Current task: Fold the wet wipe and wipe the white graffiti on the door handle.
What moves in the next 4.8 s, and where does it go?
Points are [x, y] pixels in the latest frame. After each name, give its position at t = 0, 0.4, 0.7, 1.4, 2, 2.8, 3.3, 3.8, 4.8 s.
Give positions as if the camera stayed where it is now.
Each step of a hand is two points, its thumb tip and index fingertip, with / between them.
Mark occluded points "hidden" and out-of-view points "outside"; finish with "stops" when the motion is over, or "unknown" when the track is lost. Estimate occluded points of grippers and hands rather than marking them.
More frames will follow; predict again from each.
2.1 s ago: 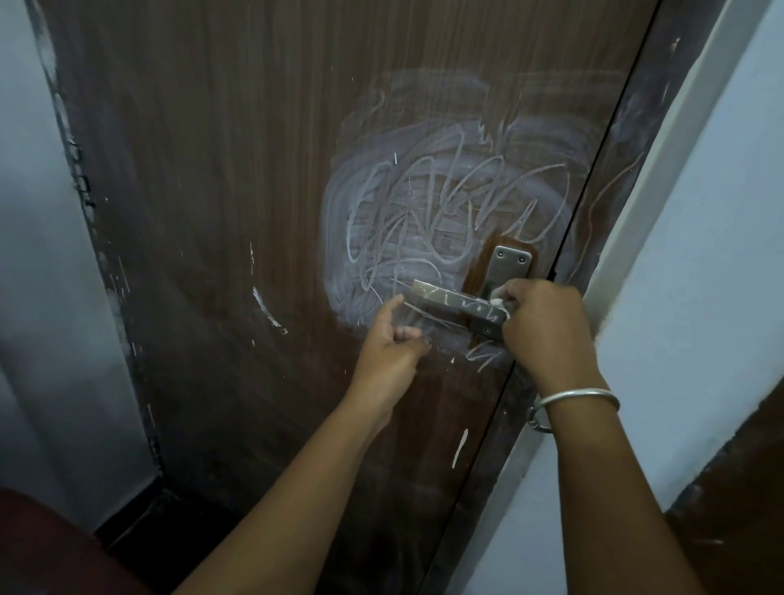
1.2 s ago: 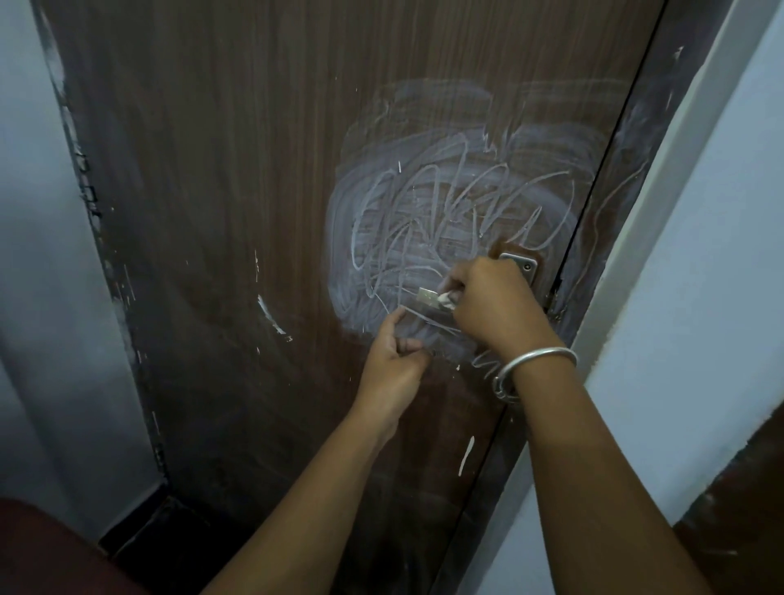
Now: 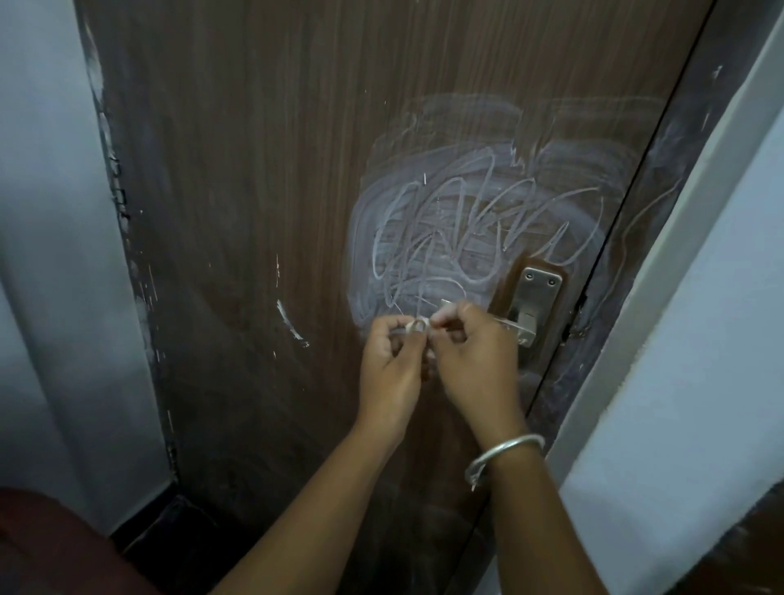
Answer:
white wet wipe: [419, 324] [427, 317] [437, 309] [437, 325] [437, 318] [473, 338] [517, 354] [515, 358] [447, 316]
left hand: [420, 326]/[418, 322] [423, 309]/[427, 299] [438, 300]/[449, 308] [434, 319]/[450, 323] [429, 316]/[433, 310] [422, 329]/[440, 294] [423, 331]/[442, 297] [428, 341]/[446, 296] [437, 326]/[449, 288]
right hand: [430, 329]/[427, 325] [428, 357]/[440, 338] [439, 371]/[450, 355] [430, 386]/[445, 366] [424, 327]/[420, 307] [467, 337]/[472, 329] [512, 354]/[504, 339] [504, 362]/[511, 346] [442, 309]/[464, 312]

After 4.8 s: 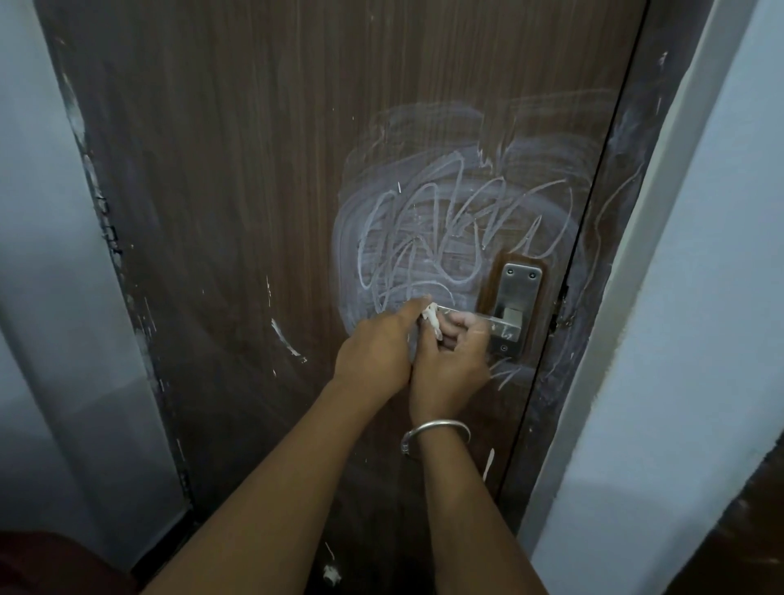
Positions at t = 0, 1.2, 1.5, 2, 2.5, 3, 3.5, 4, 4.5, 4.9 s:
white wet wipe: [432, 319] [438, 332] [432, 329] [438, 314] [442, 313] [442, 321] [451, 323] [453, 324] [457, 330] [462, 333]
left hand: [425, 330]/[433, 291] [430, 331]/[435, 300] [431, 329]/[433, 299] [433, 325]/[433, 305] [430, 323]/[432, 304] [424, 335]/[432, 291] [430, 342]/[443, 289] [431, 347]/[446, 288] [434, 350]/[444, 285] [436, 354]/[442, 285]
right hand: [427, 313]/[448, 314] [432, 327]/[434, 326] [426, 327]/[429, 322] [435, 314]/[442, 308] [434, 306]/[423, 319] [437, 318]/[429, 324] [450, 312]/[441, 329] [452, 314]/[445, 329] [458, 319]/[451, 334] [463, 323]/[456, 337]

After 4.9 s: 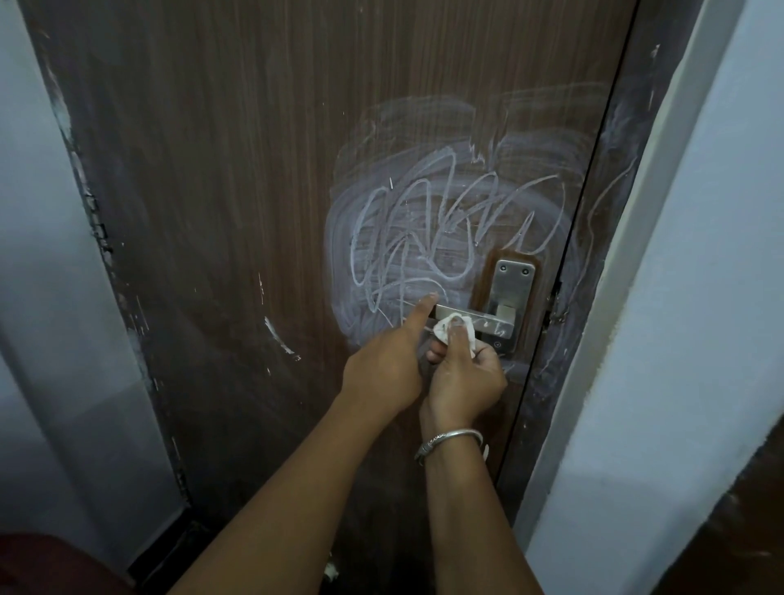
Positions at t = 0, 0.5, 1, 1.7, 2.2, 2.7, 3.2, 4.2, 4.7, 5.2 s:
white wet wipe: [456, 330] [469, 323] [472, 329] [489, 335] [503, 338] [530, 338] [503, 321] [464, 294] stops
left hand: [429, 351]/[435, 282] [424, 355]/[433, 284] [421, 360]/[431, 284] [415, 365]/[432, 284] [415, 365]/[431, 284] [412, 369]/[431, 282] [416, 370]/[433, 283] [412, 370]/[430, 282] [412, 365]/[429, 282] [420, 354]/[417, 279]
right hand: [457, 320]/[449, 334] [469, 312]/[461, 326] [473, 320]/[467, 333] [488, 325]/[483, 337] [505, 328]/[500, 339] [515, 337]/[528, 322] [506, 327]/[506, 305] [470, 293]/[477, 303] [467, 296]/[475, 308] [470, 293]/[481, 306]

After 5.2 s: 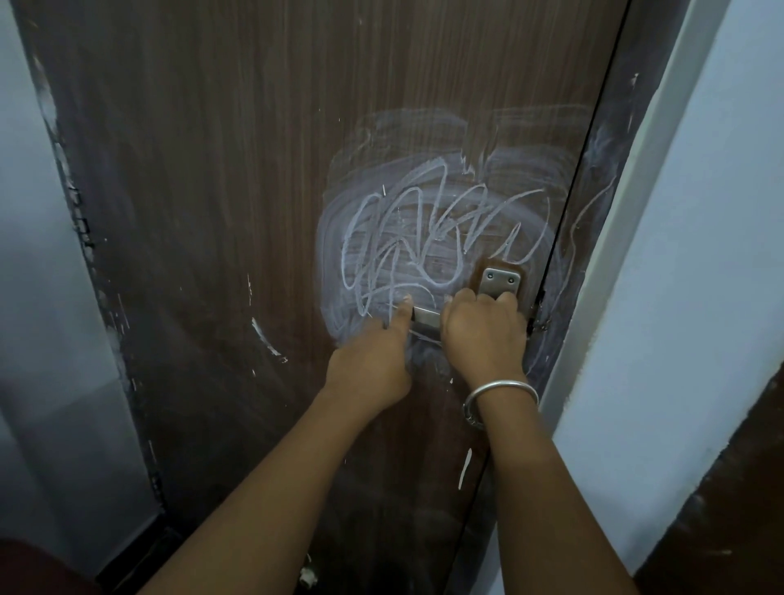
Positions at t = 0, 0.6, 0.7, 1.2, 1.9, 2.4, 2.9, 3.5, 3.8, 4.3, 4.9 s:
white wet wipe: [447, 301] hidden hidden hidden [414, 298] [436, 304] [460, 310] [439, 306] [429, 304] [411, 301] [406, 304]
left hand: [408, 358]/[407, 285] [412, 360]/[407, 282] [413, 358]/[407, 288] [399, 355]/[420, 305] [414, 354]/[412, 291] [414, 366]/[418, 301] [402, 363]/[416, 288] [399, 367]/[417, 288] [398, 374]/[415, 289] [395, 376]/[413, 304] [393, 373]/[407, 298]
right hand: [457, 299]/[468, 312] [449, 299]/[451, 307] [432, 294]/[439, 304] [415, 294]/[414, 307] [417, 291]/[418, 300] [422, 287]/[430, 313] [461, 304]/[461, 311] [459, 316]/[453, 313] [449, 310]/[448, 302] [408, 312]/[409, 288] [414, 305]/[420, 300]

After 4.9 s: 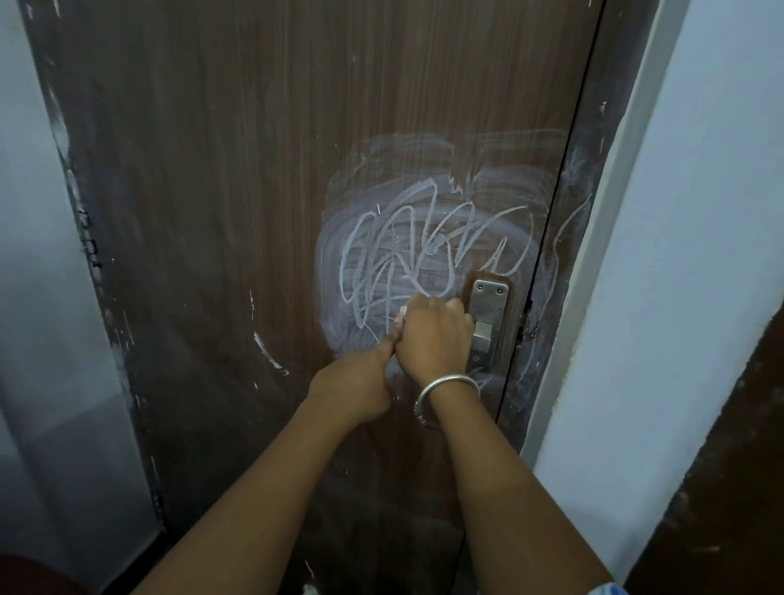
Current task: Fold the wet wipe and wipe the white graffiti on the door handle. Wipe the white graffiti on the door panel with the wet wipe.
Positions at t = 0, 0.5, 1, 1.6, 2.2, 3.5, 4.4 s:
white wet wipe: [402, 315] [408, 311] [446, 306] [439, 308] [409, 261] [362, 150] [460, 126]
left hand: [390, 382]/[402, 310] [375, 378]/[395, 296] [408, 380]/[421, 306] [432, 314]/[431, 284] [401, 252]/[389, 219] [327, 213]/[329, 148] [380, 217]/[394, 147]
right hand: [409, 316]/[414, 312] [396, 313]/[417, 315] [457, 315]/[447, 291] [445, 318]/[445, 302] [406, 264]/[400, 253] [346, 220]/[357, 150] [413, 203]/[456, 131]

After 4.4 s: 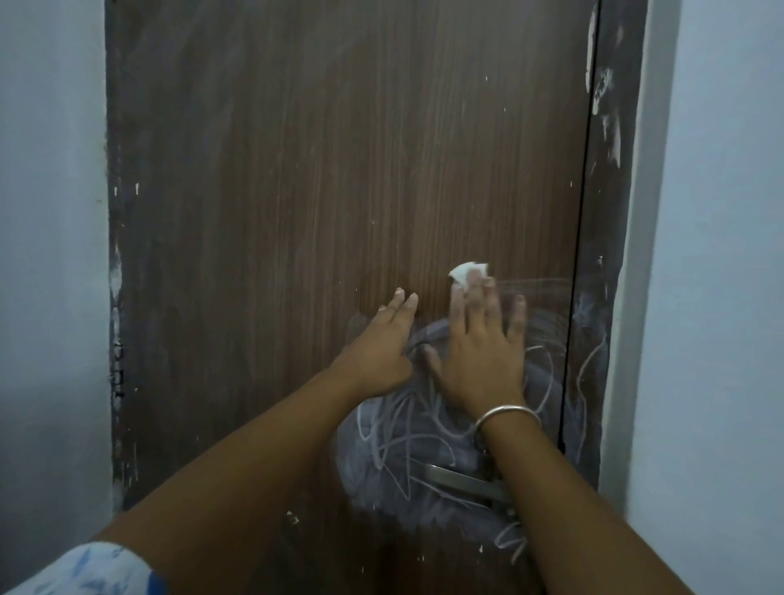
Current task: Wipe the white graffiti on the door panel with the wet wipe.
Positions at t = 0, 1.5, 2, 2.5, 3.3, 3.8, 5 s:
white wet wipe: [469, 275] [599, 268] [573, 320] [498, 312] [430, 320] [391, 310] [384, 335]
left hand: [399, 359]/[410, 293] [451, 371]/[468, 299] [410, 388]/[448, 322] [415, 387]/[447, 325] [392, 391]/[400, 320] [358, 395]/[361, 324] [328, 401]/[337, 334]
right hand: [430, 342]/[466, 279] [504, 315]/[590, 270] [482, 365]/[560, 322] [442, 376]/[495, 312] [388, 395]/[427, 320] [364, 386]/[390, 311] [354, 415]/[381, 339]

